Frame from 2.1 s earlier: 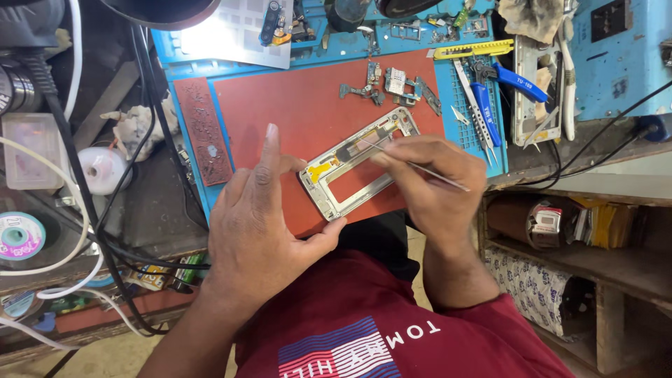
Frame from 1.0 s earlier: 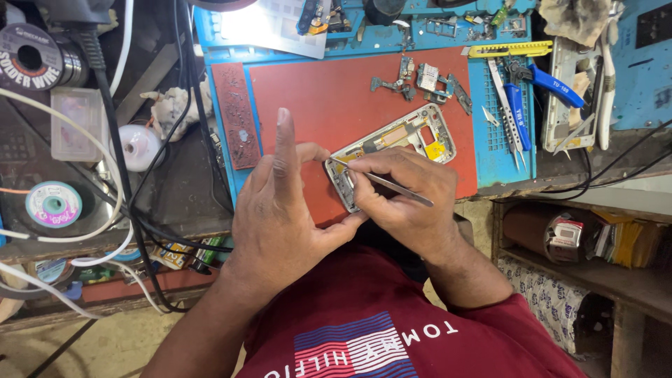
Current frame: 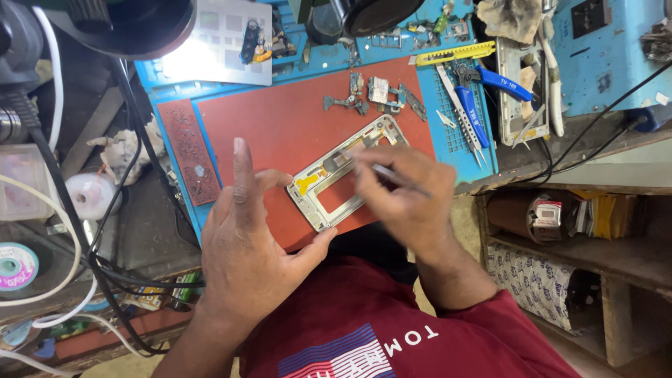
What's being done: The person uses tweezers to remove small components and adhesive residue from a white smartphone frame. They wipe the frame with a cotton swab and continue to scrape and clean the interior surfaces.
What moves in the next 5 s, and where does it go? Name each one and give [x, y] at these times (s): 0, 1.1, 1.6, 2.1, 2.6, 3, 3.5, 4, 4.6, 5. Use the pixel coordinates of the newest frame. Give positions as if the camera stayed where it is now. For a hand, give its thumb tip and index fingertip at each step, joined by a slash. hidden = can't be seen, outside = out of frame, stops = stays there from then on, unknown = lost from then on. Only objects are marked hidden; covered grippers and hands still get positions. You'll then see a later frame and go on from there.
white smartphone frame: [348, 173] [353, 173] [347, 180] [325, 185] [328, 189] [326, 189] [327, 190] [333, 189] stops
thin metal tweezers: [388, 174] [435, 144] [452, 180] [405, 157] [340, 140] [337, 152] [347, 150] [357, 144] [385, 137] [357, 151]
left hand: [329, 231]/[236, 141] [332, 230]/[250, 141] [332, 233]/[256, 162] [348, 277]/[297, 214] [345, 264]/[247, 144] [347, 268]/[241, 148] [350, 267]/[243, 144] [348, 264]/[258, 133] stops
right hand: [360, 167]/[360, 153] [413, 131]/[414, 119] [428, 162]/[430, 155] [375, 152]/[377, 136] [303, 145]/[304, 134] [300, 156]/[301, 148] [308, 147]/[315, 140] [313, 144]/[323, 137] [349, 122]/[360, 124] [319, 149]/[326, 142]

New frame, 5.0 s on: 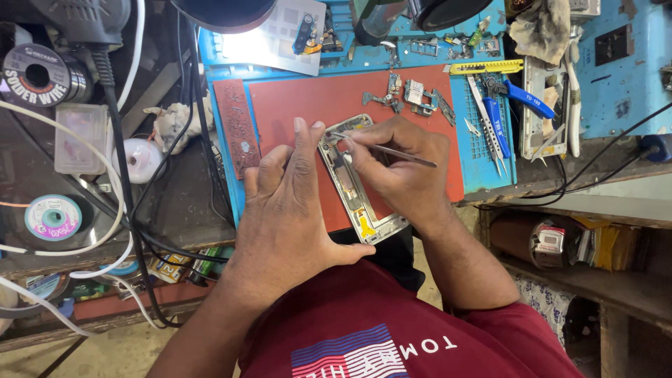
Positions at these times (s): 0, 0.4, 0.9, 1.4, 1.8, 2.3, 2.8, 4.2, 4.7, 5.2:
white smartphone frame: [363, 181] [363, 180] [363, 180] [365, 180] [367, 173] [379, 167] stops
thin metal tweezers: [385, 150] [377, 149] [406, 140] [474, 158] [461, 177] [382, 141] [378, 146] [378, 153] [378, 173] [378, 156]
left hand: [366, 257]/[302, 125] [368, 258]/[308, 129] [368, 255]/[310, 122] [351, 224]/[305, 113] [321, 188]/[339, 71] [330, 208]/[279, 83] [331, 207]/[272, 79] [333, 206]/[275, 67] stops
right hand: [349, 144]/[356, 138] [343, 146]/[344, 133] [370, 125]/[376, 125] [448, 147]/[455, 144] [431, 175]/[438, 161] [346, 150]/[345, 142] [343, 155]/[343, 144] [343, 148]/[343, 141] [341, 169]/[342, 160] [343, 153]/[342, 141]

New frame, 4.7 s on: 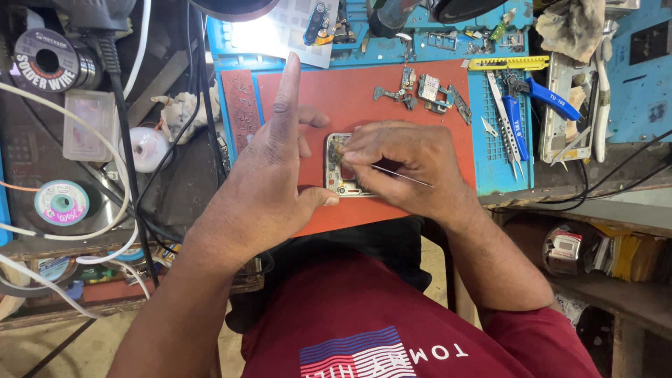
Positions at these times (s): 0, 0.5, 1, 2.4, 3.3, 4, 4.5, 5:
thin metal tweezers: [388, 172] [389, 155] [373, 158] [469, 154] [391, 179] [390, 180] [394, 202] [390, 165]
left hand: [339, 201]/[289, 59] [341, 202]/[288, 57] [331, 201]/[275, 60] [345, 214]/[283, 110] [355, 216]/[277, 101] stops
right hand: [350, 167]/[352, 158] [353, 150]/[352, 138] [342, 154]/[351, 139] [437, 130]/[447, 134] [352, 172]/[359, 164] [349, 173]/[354, 167] [352, 195]/[363, 189] [351, 166]/[354, 157]

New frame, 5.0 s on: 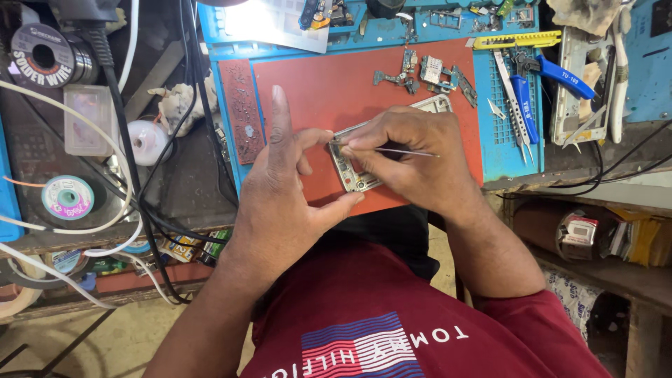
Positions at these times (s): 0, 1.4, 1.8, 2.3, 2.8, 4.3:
thin metal tweezers: [392, 150] [391, 150] [376, 165] [423, 152] [482, 131] [391, 155]
left hand: [359, 199]/[271, 85] [356, 202]/[282, 90] [360, 199]/[288, 88] [359, 200]/[293, 95] [357, 201]/[294, 98] [366, 198]/[276, 86]
right hand: [352, 152]/[354, 143] [350, 146]/[359, 137] [343, 156]/[354, 146] [388, 135]/[396, 135] [442, 109]/[457, 111] [349, 148]/[360, 144]

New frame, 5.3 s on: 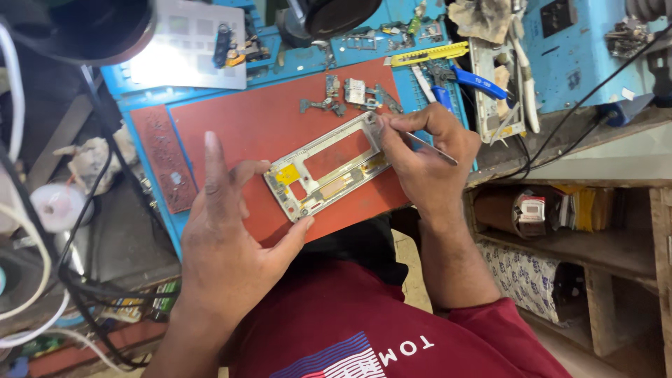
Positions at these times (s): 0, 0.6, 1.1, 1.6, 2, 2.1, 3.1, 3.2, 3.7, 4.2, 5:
white smartphone frame: [331, 168] [329, 165] [327, 166] [330, 166] [326, 167] [325, 167] [329, 164] [329, 164] [305, 186] [319, 195] [321, 195]
thin metal tweezers: [419, 142] [338, 184] [336, 185] [359, 216] [330, 168] [329, 168] [411, 136] [411, 135] [422, 173] [350, 141] [346, 145]
left hand: [305, 224]/[203, 133] [310, 226]/[185, 133] [305, 223]/[199, 132] [304, 224]/[203, 133] [308, 221]/[198, 131] [308, 223]/[198, 133] [298, 221]/[220, 136] [298, 220]/[221, 135] [308, 263]/[229, 198] [317, 276]/[246, 124] [324, 278]/[242, 120]
right hand: [383, 120]/[395, 124] [293, 186]/[302, 179] [290, 186]/[298, 178] [321, 226]/[324, 217] [289, 174]/[298, 171] [287, 174]/[297, 170] [374, 116]/[386, 119] [372, 116]/[386, 120] [384, 172]/[397, 165] [308, 145]/[312, 136] [304, 148]/[308, 138]

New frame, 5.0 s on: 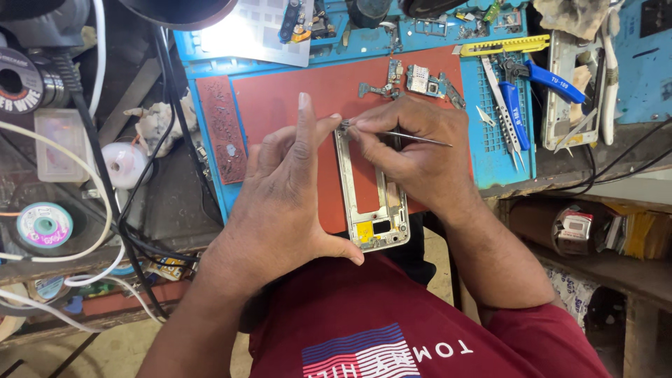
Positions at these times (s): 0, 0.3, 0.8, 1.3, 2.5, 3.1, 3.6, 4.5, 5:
thin metal tweezers: [402, 135] [403, 140] [405, 146] [391, 155] [388, 183] [382, 186] [392, 158] [382, 173] [400, 147]
left hand: [361, 268]/[303, 99] [362, 268]/[300, 102] [367, 266]/[303, 102] [383, 259]/[318, 123] [311, 199]/[323, 93] [307, 195]/[320, 89] [307, 192]/[316, 87] [311, 192]/[316, 86] [308, 198]/[308, 84]
right hand: [358, 134]/[363, 124] [363, 132]/[368, 126] [366, 131]/[372, 126] [349, 148]/[361, 136] [343, 188]/[345, 178] [341, 190]/[343, 183] [353, 156]/[353, 147] [340, 182]/[343, 176] [353, 152]/[364, 144]

